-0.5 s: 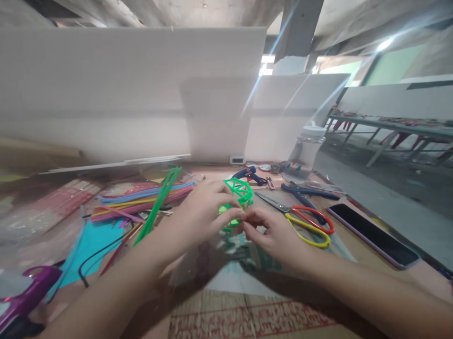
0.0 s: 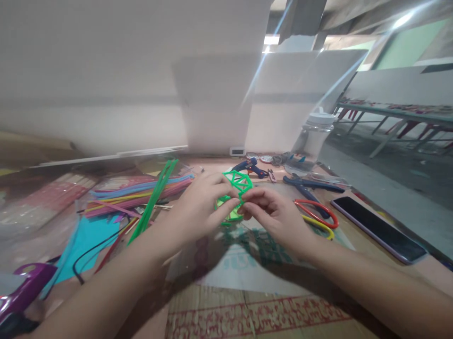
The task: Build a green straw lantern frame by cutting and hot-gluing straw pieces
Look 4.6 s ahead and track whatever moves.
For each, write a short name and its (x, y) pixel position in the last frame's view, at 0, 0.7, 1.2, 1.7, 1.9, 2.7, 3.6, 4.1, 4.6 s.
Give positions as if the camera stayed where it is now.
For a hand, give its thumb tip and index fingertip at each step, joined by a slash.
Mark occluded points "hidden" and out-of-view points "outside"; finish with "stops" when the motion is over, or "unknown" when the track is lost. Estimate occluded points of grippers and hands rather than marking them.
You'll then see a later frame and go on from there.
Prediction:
left hand: (237, 199)/(235, 205) (228, 189)/(230, 186) (229, 191)/(227, 194) (229, 192)/(227, 194) (229, 192)/(228, 193) (229, 192)/(225, 195) (236, 193)/(234, 204) stops
right hand: (242, 206)/(242, 203) (249, 201)/(250, 209) (243, 201)/(246, 208) (241, 199)/(245, 207) (240, 202)/(244, 208) (240, 199)/(242, 211) (235, 201)/(242, 215) stops

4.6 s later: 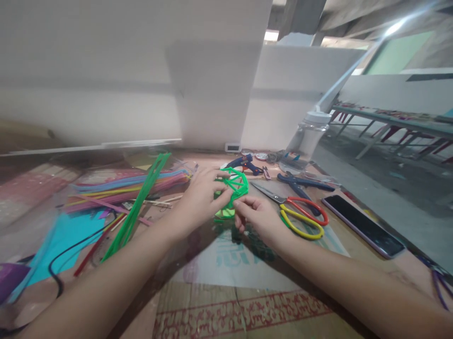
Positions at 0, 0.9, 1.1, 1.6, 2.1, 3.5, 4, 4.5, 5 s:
short green straw piece: (233, 202) (237, 193) (235, 200) (233, 199) (235, 199) hidden hidden hidden hidden
left hand: (232, 189)/(229, 200) (227, 186)/(229, 189) (231, 190)/(231, 196) (232, 193)/(229, 200) (231, 188)/(231, 193) (217, 186)/(219, 183) (234, 203)/(237, 187) (227, 189)/(228, 176) (221, 186)/(223, 186)
right hand: (229, 200)/(234, 213) (234, 197)/(237, 214) (232, 197)/(236, 214) (230, 197)/(234, 211) (231, 197)/(234, 214) (258, 200)/(259, 202) (249, 197)/(255, 201) (244, 226)/(239, 229) (223, 221)/(221, 222)

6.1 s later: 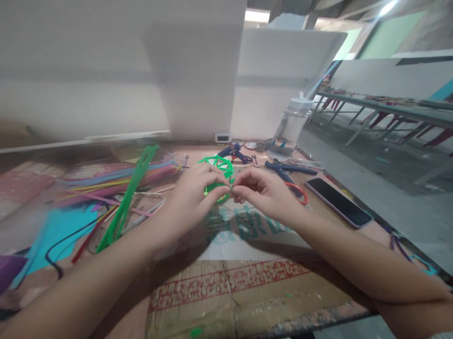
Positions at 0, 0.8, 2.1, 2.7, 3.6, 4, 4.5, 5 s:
green straw lantern frame: (217, 177) (217, 177) (209, 176) stops
small metal snips: (255, 161) (255, 161) hidden hidden hidden (253, 154) (245, 167) (249, 159)
left hand: (228, 185)/(228, 191) (179, 158)/(175, 162) (207, 177)/(203, 183) (205, 176)/(199, 183) stops
right hand: (231, 189)/(235, 189) (242, 194)/(243, 193) (235, 160)/(236, 153) (246, 156)/(246, 153) (253, 168)/(253, 160) (258, 156)/(254, 155) (240, 170)/(241, 168) (249, 158)/(257, 157)

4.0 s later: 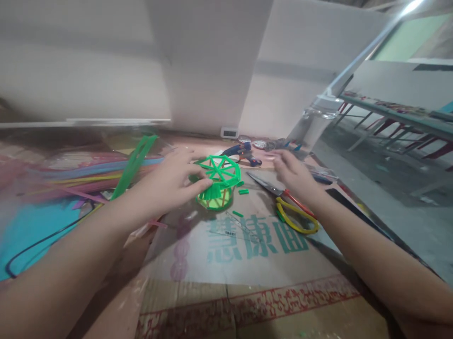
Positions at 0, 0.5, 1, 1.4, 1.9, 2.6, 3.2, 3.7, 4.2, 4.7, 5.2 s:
green straw lantern frame: (218, 182) (219, 184) (219, 185) (219, 185) (221, 188) (222, 189) (223, 189) (224, 189) (224, 189) stops
small metal snips: (266, 156) (257, 172) (266, 164) (245, 186) (243, 193) (240, 193) (242, 194) (242, 195) (251, 190) (245, 193) (244, 193)
right hand: (275, 160)/(268, 158) (253, 176)/(252, 172) (269, 165)/(275, 163) (254, 193)/(241, 184) (244, 197)/(242, 197) (239, 195)/(239, 196) (240, 198)/(241, 197) (239, 197)/(240, 196) (250, 195)/(244, 187) (247, 197)/(244, 189) (246, 195)/(245, 192)

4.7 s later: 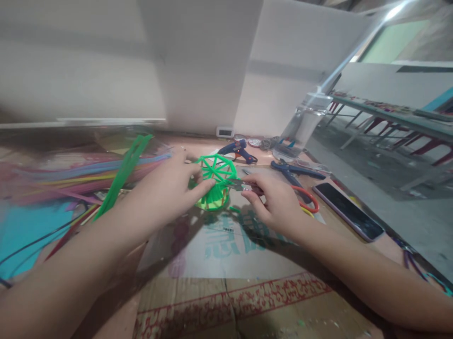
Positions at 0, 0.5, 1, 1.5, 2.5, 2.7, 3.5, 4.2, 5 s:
small metal snips: (241, 186) (240, 186) (241, 185) (246, 184) (244, 193) (244, 194) (244, 195) (243, 189) (250, 184)
left hand: (215, 179)/(199, 190) (216, 179)/(200, 191) (217, 180)/(200, 191) (214, 183)/(205, 191) (217, 189)/(206, 201) (219, 187)/(207, 200) (209, 165)/(211, 154) (201, 163)/(201, 153) (200, 163)/(199, 153)
right hand: (243, 191)/(240, 184) (242, 189)/(241, 187) (242, 188)/(245, 191) (248, 187)/(249, 185) (250, 197)/(247, 195) (251, 198)/(249, 197) (245, 200)/(243, 194) (244, 194)/(242, 189) (249, 190)/(248, 183)

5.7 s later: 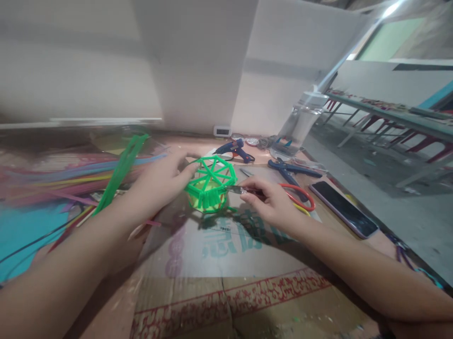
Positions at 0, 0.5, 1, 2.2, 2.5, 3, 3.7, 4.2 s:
green straw lantern frame: (211, 184) (210, 184) (211, 184) (216, 187) (218, 187) (222, 185) (225, 183) (226, 183)
small metal snips: (239, 190) (239, 189) (241, 187) (246, 190) (250, 180) (247, 188) (241, 192) (242, 192)
left hand: (198, 164)/(198, 158) (198, 165)/(198, 158) (198, 165)/(198, 158) (207, 163)/(210, 158) (220, 199)/(221, 166) (217, 196)/(224, 177) (221, 201)/(224, 192) (225, 196)/(228, 194)
right hand: (239, 195)/(236, 191) (241, 194)/(238, 192) (242, 192)/(240, 188) (247, 195)/(242, 186) (250, 187)/(244, 179) (247, 193)/(242, 185) (249, 191)/(242, 190) (250, 191)/(245, 191)

